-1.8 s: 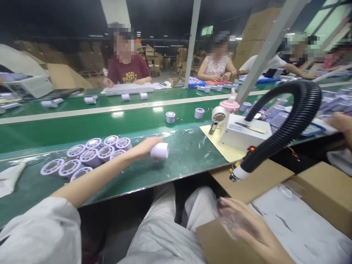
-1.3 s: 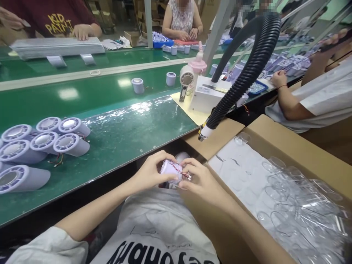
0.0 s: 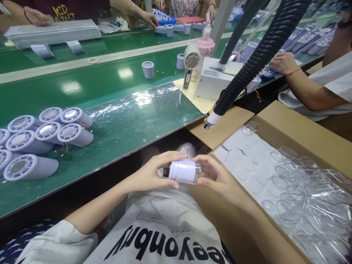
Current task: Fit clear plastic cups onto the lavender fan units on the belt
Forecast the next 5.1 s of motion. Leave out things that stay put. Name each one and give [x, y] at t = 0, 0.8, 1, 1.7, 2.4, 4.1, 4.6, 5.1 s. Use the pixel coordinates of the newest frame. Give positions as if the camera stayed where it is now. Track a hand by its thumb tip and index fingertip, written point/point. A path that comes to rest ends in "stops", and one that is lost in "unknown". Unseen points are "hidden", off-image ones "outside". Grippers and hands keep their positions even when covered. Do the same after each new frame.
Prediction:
lavender fan unit: [182, 171] [183, 173] [183, 173] [184, 176] [185, 179] hidden [126, 73] [126, 73]
clear plastic cup: [191, 172] [192, 176] [191, 174] [189, 177] [189, 181] hidden [126, 73] [126, 73]
lavender fan unit: [75, 135] [75, 135] [75, 135] [75, 135] [75, 135] hidden [79, 137] [132, 148]
left hand: [180, 192]/[189, 155] [180, 192]/[189, 158] [180, 189]/[187, 161] [178, 193]/[188, 158] [183, 182]/[191, 167] unknown
right hand: [194, 179]/[191, 162] [195, 155]/[185, 177] [197, 157]/[180, 177] [191, 188]/[186, 166] [192, 190]/[190, 169] unknown

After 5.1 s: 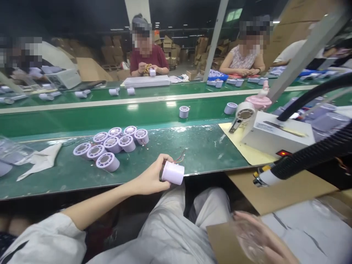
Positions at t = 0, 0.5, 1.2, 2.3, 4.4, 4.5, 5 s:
lavender fan unit: [173, 172] [208, 210] [215, 210] [217, 222] hidden hidden [179, 111]
clear plastic cup: [249, 238] [224, 204] [224, 214] [226, 228] hidden hidden [179, 114]
left hand: [169, 184]/[173, 164] [218, 211]/[217, 208] [217, 227]/[221, 197] [211, 247]/[230, 208] unknown
right hand: [255, 233]/[236, 214] [228, 218]/[220, 213] [224, 234]/[221, 213] [238, 222]/[228, 215] outside outside unknown

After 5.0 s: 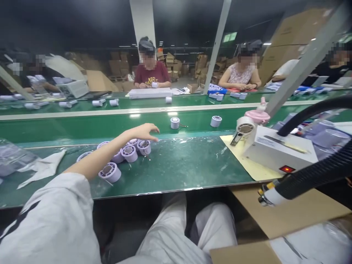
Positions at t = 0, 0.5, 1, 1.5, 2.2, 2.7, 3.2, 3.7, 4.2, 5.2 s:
lavender fan unit: [144, 147] [172, 168] [209, 222] [215, 224] [219, 238] [221, 242] [221, 242] [249, 210] [245, 216] [234, 242]
clear plastic cup: hidden [281, 259] [229, 224] [227, 230] [233, 246] [232, 250] [231, 251] [253, 217] [251, 223] [241, 248]
left hand: [160, 129]/[162, 131] [176, 157]/[181, 164] [220, 238]/[221, 219] [219, 245]/[221, 211] outside/[232, 223] outside/[233, 227] outside/[233, 224] [254, 218]/[256, 195] [244, 228]/[251, 201] [233, 255]/[241, 221]

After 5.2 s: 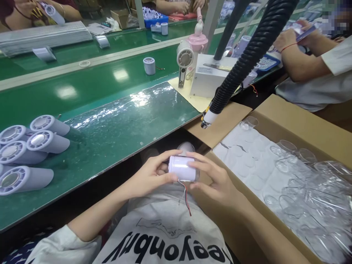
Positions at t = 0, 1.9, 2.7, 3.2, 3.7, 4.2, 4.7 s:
lavender fan unit: [182, 169] [143, 58] stops
clear plastic cup: [188, 169] [144, 61] stops
lavender fan unit: [48, 125] [93, 123] [170, 160] [176, 161] [178, 169] [179, 171] [180, 174]
clear plastic cup: hidden hidden [186, 155] [187, 159] [188, 168] [189, 171] [189, 174]
left hand: [179, 179]/[184, 152] [87, 112]/[103, 119] [179, 171]/[179, 152] [177, 176]/[181, 149] [175, 191]/[183, 154] [175, 194]/[184, 155] [175, 195]/[184, 158]

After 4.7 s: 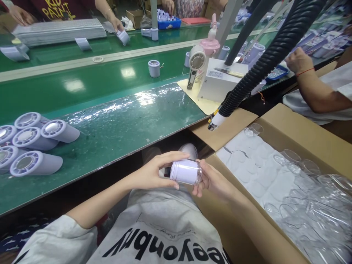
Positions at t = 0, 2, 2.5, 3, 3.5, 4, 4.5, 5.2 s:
lavender fan unit: [184, 172] hidden [130, 72] stops
clear plastic cup: [193, 173] hidden [129, 74] stops
lavender fan unit: [60, 131] hidden [65, 136] [120, 132] [167, 169] [168, 159] [174, 162] [176, 169]
clear plastic cup: hidden hidden hidden [203, 156] [184, 156] [184, 156] [185, 161] [188, 168]

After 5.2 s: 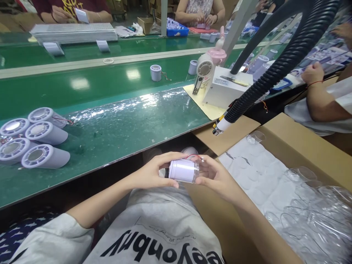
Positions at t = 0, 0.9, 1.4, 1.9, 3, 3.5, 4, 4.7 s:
lavender fan unit: [182, 170] [184, 173] [184, 169] [185, 175] [143, 69] stops
clear plastic cup: [193, 170] [192, 175] [191, 171] [190, 176] [146, 71] stops
lavender fan unit: [47, 118] [47, 118] [47, 118] [47, 118] hidden [40, 120] [112, 121] [178, 161]
left hand: [180, 189]/[190, 155] [179, 193]/[191, 159] [182, 184]/[188, 157] [178, 189]/[188, 156] [137, 79]/[132, 69] [58, 117]/[35, 121] [106, 106]/[123, 123] [182, 178]/[186, 153]
right hand: [192, 177]/[190, 162] [196, 157]/[186, 172] [198, 165]/[191, 168] [194, 184]/[188, 167] [247, 138]/[250, 136] unknown

